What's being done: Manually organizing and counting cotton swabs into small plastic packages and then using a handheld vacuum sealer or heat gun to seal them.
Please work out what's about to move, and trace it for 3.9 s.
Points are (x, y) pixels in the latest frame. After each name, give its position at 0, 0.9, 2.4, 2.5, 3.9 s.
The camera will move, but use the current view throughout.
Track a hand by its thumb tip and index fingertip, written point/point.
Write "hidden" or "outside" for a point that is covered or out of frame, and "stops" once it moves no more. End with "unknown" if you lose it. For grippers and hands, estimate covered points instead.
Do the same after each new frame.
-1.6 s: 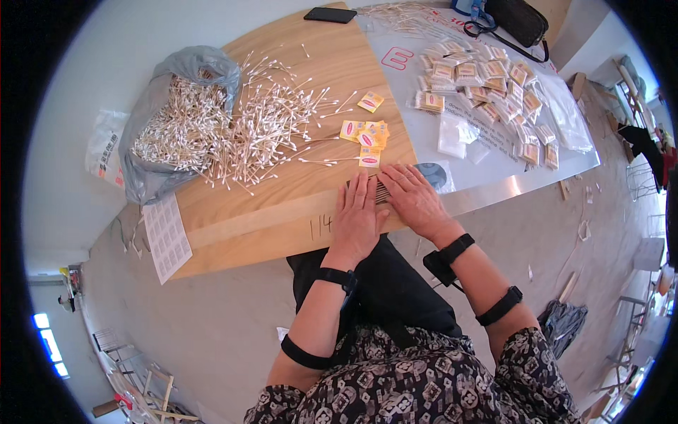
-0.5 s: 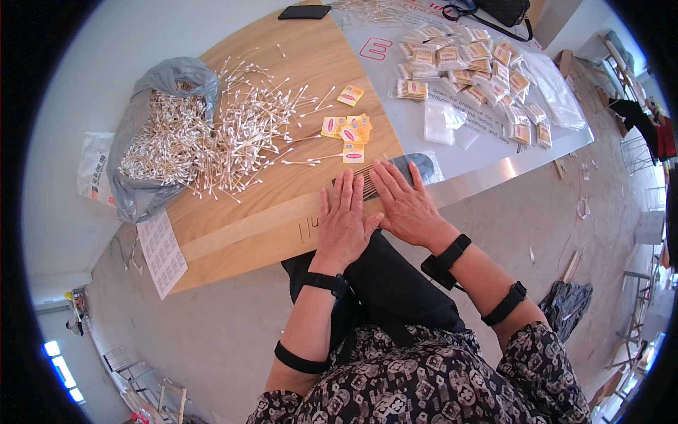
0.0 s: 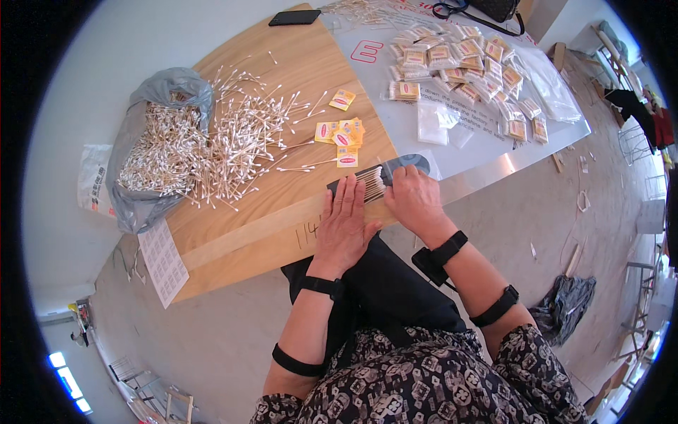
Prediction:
row of aligned cotton swabs: (370, 184) (390, 175) (394, 175) stops
yellow label card: (347, 157) (347, 157) (347, 158) (348, 158) (394, 174)
left hand: (376, 222)/(360, 182) (395, 209)/(366, 170) (349, 164)/(337, 162) (350, 164)/(340, 162) (373, 181)/(373, 172)
right hand: (389, 187)/(399, 182) (428, 167)/(431, 172) (409, 160)/(403, 165) stops

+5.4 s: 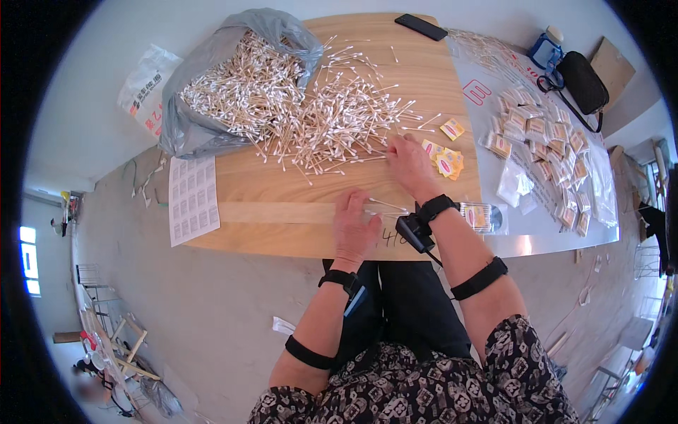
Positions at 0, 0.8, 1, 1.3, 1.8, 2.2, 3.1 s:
small bunch of loose cotton swabs: (386, 207) (375, 213) (373, 214) (373, 215) (370, 211) (373, 208) (381, 213)
left hand: (375, 217)/(367, 195) (343, 198)/(338, 183) (309, 175)/(302, 157) (337, 145)/(334, 123) (336, 195)/(333, 168) (349, 208)/(342, 194) (341, 206)/(329, 191)
right hand: (391, 152)/(392, 150) (390, 221)/(391, 209) (390, 222)/(392, 212) (385, 224)/(387, 216) (380, 222)/(387, 209) (375, 210)/(389, 200) (544, 149)/(544, 148)

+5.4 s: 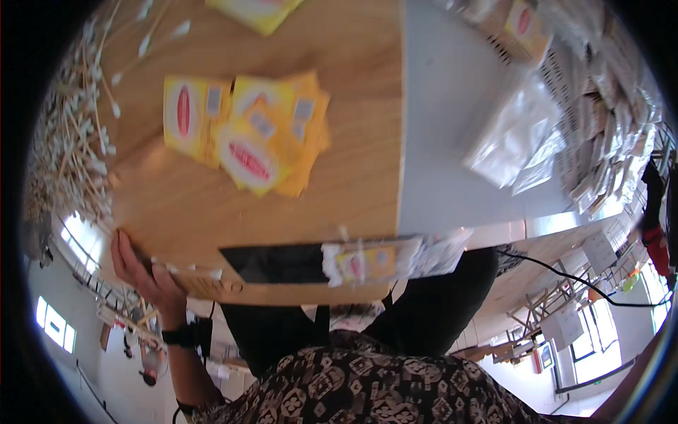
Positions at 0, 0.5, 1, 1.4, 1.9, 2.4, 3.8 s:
water bottle in blue carrier: hidden hidden hidden outside (306, 351) (256, 364) outside
left hand: (149, 260)/(120, 230) (144, 267)/(113, 236) (163, 245)/(125, 225) (213, 397)/(254, 346) (241, 367)/(269, 359) (229, 373)/(242, 377) (242, 418)/(241, 391)

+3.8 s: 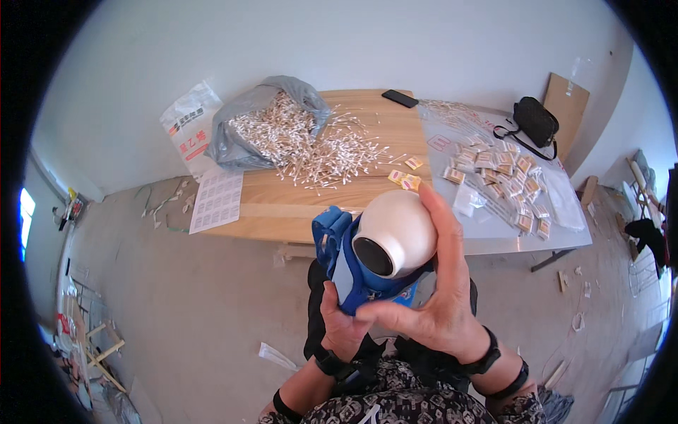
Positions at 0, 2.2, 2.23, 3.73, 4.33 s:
water bottle in blue carrier: (376, 252) (374, 328) stops
left hand: (321, 282)/(356, 250) (373, 291)/(391, 280) (373, 292)/(391, 281) (365, 303)/(386, 290) (362, 305)/(384, 291)
right hand: (372, 292)/(428, 194) (502, 322)/(398, 342) (509, 335)/(397, 348) (449, 379)/(381, 362) (463, 307)/(375, 311)

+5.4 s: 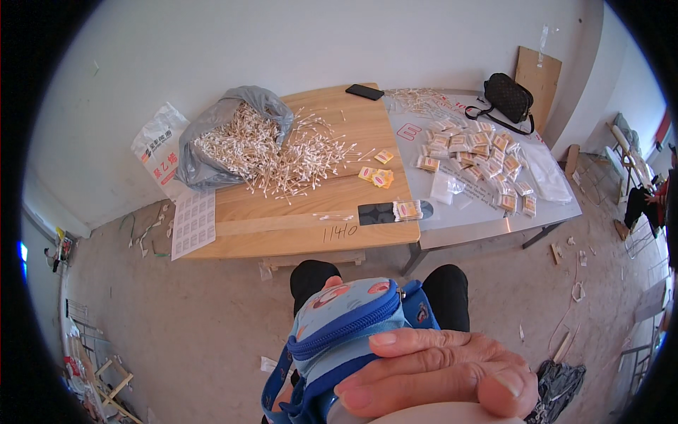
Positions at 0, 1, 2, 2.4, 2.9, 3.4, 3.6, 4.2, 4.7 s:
water bottle in blue carrier: (355, 343) (353, 345) (354, 344) (354, 344) (353, 345) (355, 343) (356, 344) (355, 345) (374, 344)
left hand: (338, 318)/(363, 300) (330, 322)/(356, 303) (326, 329)/(354, 309) (324, 330)/(352, 310) (321, 331)/(350, 310) (317, 334)/(347, 313) (315, 334)/(345, 314) (314, 335)/(346, 315) (322, 313)/(356, 294)
right hand: outside/(344, 371) (435, 380)/(333, 357) (432, 393)/(347, 398) (436, 370)/(335, 392) (445, 418)/(346, 404) (443, 377)/(343, 389) outside/(349, 393) (447, 417)/(344, 391) unknown

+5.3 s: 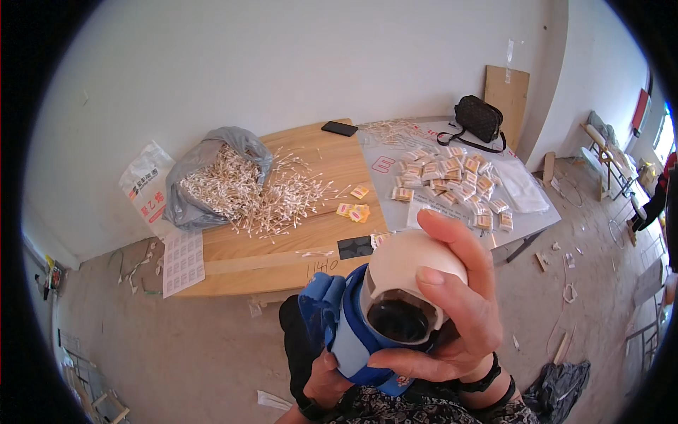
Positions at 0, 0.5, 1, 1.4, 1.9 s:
water bottle in blue carrier: (387, 313) (379, 312) (363, 332) (422, 296) (503, 179)
left hand: (304, 341)/(337, 319) (301, 342)/(336, 319) (315, 333)/(353, 314) unknown
right hand: (368, 362)/(410, 278) (354, 356)/(378, 289) (385, 365)/(384, 256) (437, 298)/(456, 234) (521, 155)/(535, 154)

